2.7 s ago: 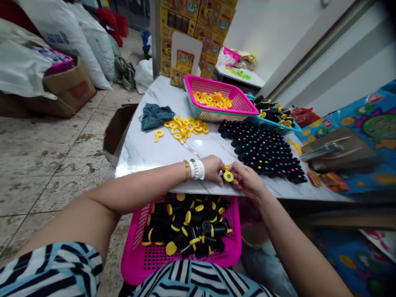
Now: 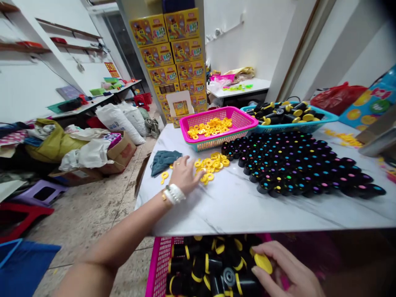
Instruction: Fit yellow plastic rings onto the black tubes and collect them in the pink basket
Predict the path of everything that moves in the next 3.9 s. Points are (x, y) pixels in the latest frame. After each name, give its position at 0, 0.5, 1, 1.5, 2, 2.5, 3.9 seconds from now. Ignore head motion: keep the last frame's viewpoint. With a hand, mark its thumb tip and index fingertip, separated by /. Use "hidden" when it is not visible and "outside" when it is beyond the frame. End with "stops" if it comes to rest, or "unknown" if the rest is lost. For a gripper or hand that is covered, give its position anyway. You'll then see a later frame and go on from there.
black tube with yellow cap: (239, 247) (241, 271) (254, 257) hidden hidden hidden hidden
yellow plastic ring: hidden hidden (183, 180) (270, 226) (284, 215) (268, 206) (270, 212)
black tube: hidden hidden hidden hidden (264, 189) (260, 207) (262, 212)
left hand: (204, 171)/(196, 160) (183, 188)/(187, 180) (185, 184)/(183, 186) (263, 226)/(262, 222) (267, 197)/(261, 190) (268, 215)/(264, 208) (275, 223)/(274, 219)

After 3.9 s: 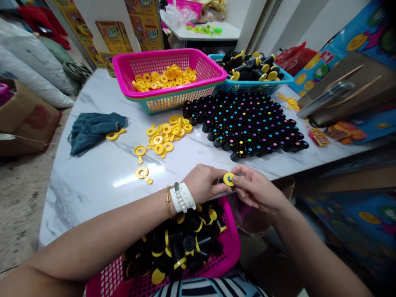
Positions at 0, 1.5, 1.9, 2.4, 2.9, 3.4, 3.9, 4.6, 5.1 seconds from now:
yellow plastic ring: (142, 172) (214, 186) (216, 197) (216, 174) (213, 172) (217, 171) (216, 167) (215, 172) (208, 180)
black tube: hidden hidden (219, 145) (209, 170) (208, 173) (214, 174) (214, 175) (210, 172) (205, 178)
left hand: (233, 189)/(231, 185) (213, 155)/(214, 147) (222, 150)/(219, 143) (218, 180)/(212, 170) (218, 183)/(210, 174) (218, 166)/(214, 175) (218, 166)/(213, 174) (224, 184)/(221, 177) (221, 196)/(209, 178)
right hand: (233, 177)/(233, 177) (218, 195)/(215, 191) (221, 195)/(216, 194) (220, 169)/(224, 173) (214, 163)/(222, 169) (214, 163)/(222, 168) (215, 173)/(217, 171) (212, 172)/(220, 170) (206, 183)/(207, 181)

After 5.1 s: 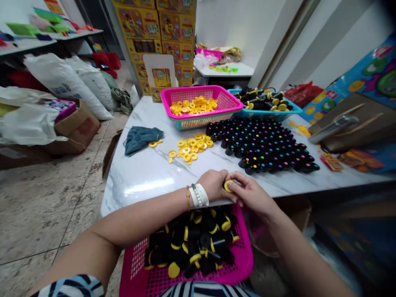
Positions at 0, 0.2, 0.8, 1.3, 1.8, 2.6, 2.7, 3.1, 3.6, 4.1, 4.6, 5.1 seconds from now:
yellow plastic ring: (228, 186) (232, 186) (216, 220) hidden hidden hidden hidden hidden hidden hidden hidden hidden
yellow plastic ring: (173, 154) (173, 154) (206, 175) (226, 189) (236, 189) (233, 177) (233, 176) (234, 175) (230, 176) (231, 180) (233, 209) hidden
black tube: hidden hidden hidden hidden (227, 177) (229, 181) (230, 180) (227, 179) (224, 178) (225, 180) (226, 208) hidden
left hand: (238, 203)/(227, 187) (241, 202)/(228, 187) (203, 178)/(204, 176) (231, 159)/(226, 155) (227, 182)/(227, 174) (233, 175)/(228, 179) (232, 175)/(228, 179) (233, 182)/(231, 178) (232, 186)/(233, 182) (235, 190)/(227, 182) (220, 196)/(218, 180) (200, 176)/(201, 175)
right hand: (227, 187)/(228, 187) (230, 183)/(230, 183) (225, 213)/(219, 207) (225, 190)/(222, 184) (234, 187)/(233, 187) (231, 170)/(235, 176) (231, 171)/(236, 177) (229, 174)/(233, 177) (239, 173)/(237, 177) (231, 175)/(232, 179) (229, 200)/(231, 199) (227, 210)/(221, 204)

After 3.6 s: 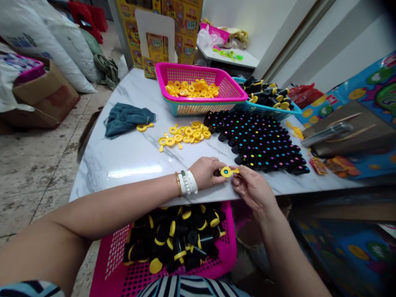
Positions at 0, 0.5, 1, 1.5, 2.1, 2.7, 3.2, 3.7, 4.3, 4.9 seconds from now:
yellow plastic ring: (226, 172) (227, 176) (229, 210) hidden hidden hidden hidden hidden hidden hidden
black tube: (218, 172) (219, 175) (219, 206) hidden hidden hidden hidden hidden hidden hidden
yellow plastic ring: hidden hidden hidden (195, 164) (220, 176) (220, 187) (238, 191) (232, 178) stops
black tube: hidden hidden hidden hidden hidden (242, 159) (228, 174) (225, 177) (227, 178) (230, 180)
left hand: (227, 182)/(227, 177) (229, 187)/(220, 177) (213, 191)/(212, 175) (193, 169)/(194, 168) (219, 159)/(224, 156) (244, 165)/(245, 156) (225, 181)/(228, 171) (234, 188)/(229, 180) (233, 188)/(228, 179) (238, 174)/(233, 176)
right hand: (237, 170)/(233, 173) (227, 171)/(227, 174) (224, 198)/(224, 196) (220, 208)/(214, 201) (223, 181)/(225, 167) (222, 194)/(220, 184) (240, 189)/(236, 185) (232, 172)/(232, 174) (234, 173)/(238, 177) (235, 172)/(239, 171)

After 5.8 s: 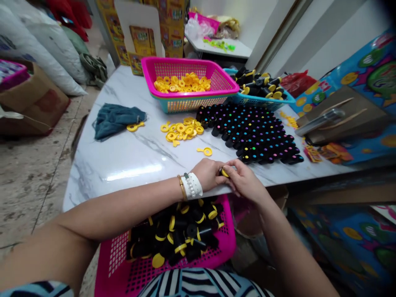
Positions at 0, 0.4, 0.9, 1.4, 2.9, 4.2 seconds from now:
yellow plastic ring: (225, 173) (235, 183) (223, 206) (225, 204) (225, 204) hidden
black tube: (221, 172) (228, 184) hidden hidden hidden hidden
yellow plastic ring: (207, 152) (207, 152) (215, 158) (255, 179) (239, 167) (235, 172)
left hand: (230, 181)/(227, 177) (214, 173)/(214, 162) (209, 160)/(208, 161) (250, 166)/(238, 156) (237, 169)/(233, 168) (237, 180)/(231, 174)
right hand: (225, 166)/(224, 166) (226, 187)/(225, 178) (227, 208)/(224, 195) (253, 178)/(254, 179) (238, 163)/(241, 166) (235, 171)/(234, 171)

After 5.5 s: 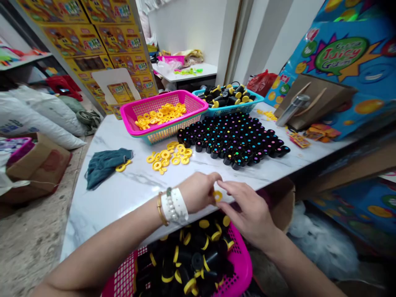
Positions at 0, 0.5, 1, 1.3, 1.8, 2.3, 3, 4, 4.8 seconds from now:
yellow plastic ring: (217, 196) (229, 195) (227, 192) (222, 179) (219, 180) stops
black tube: hidden hidden (214, 154) (214, 177) (213, 181) (218, 184) (214, 182) stops
left hand: (210, 197)/(217, 184) (225, 171)/(218, 164) (217, 157)/(210, 153) (214, 183)/(212, 175) (217, 188)/(217, 181) (220, 181)/(217, 183) (222, 190)/(223, 190) stops
right hand: (225, 204)/(220, 187) (226, 200)/(227, 198) (228, 189)/(227, 188) (224, 175)/(227, 177) (218, 174)/(225, 179) (218, 174)/(225, 179) (218, 174)/(226, 180) (219, 174)/(228, 179) (216, 176)/(225, 180)

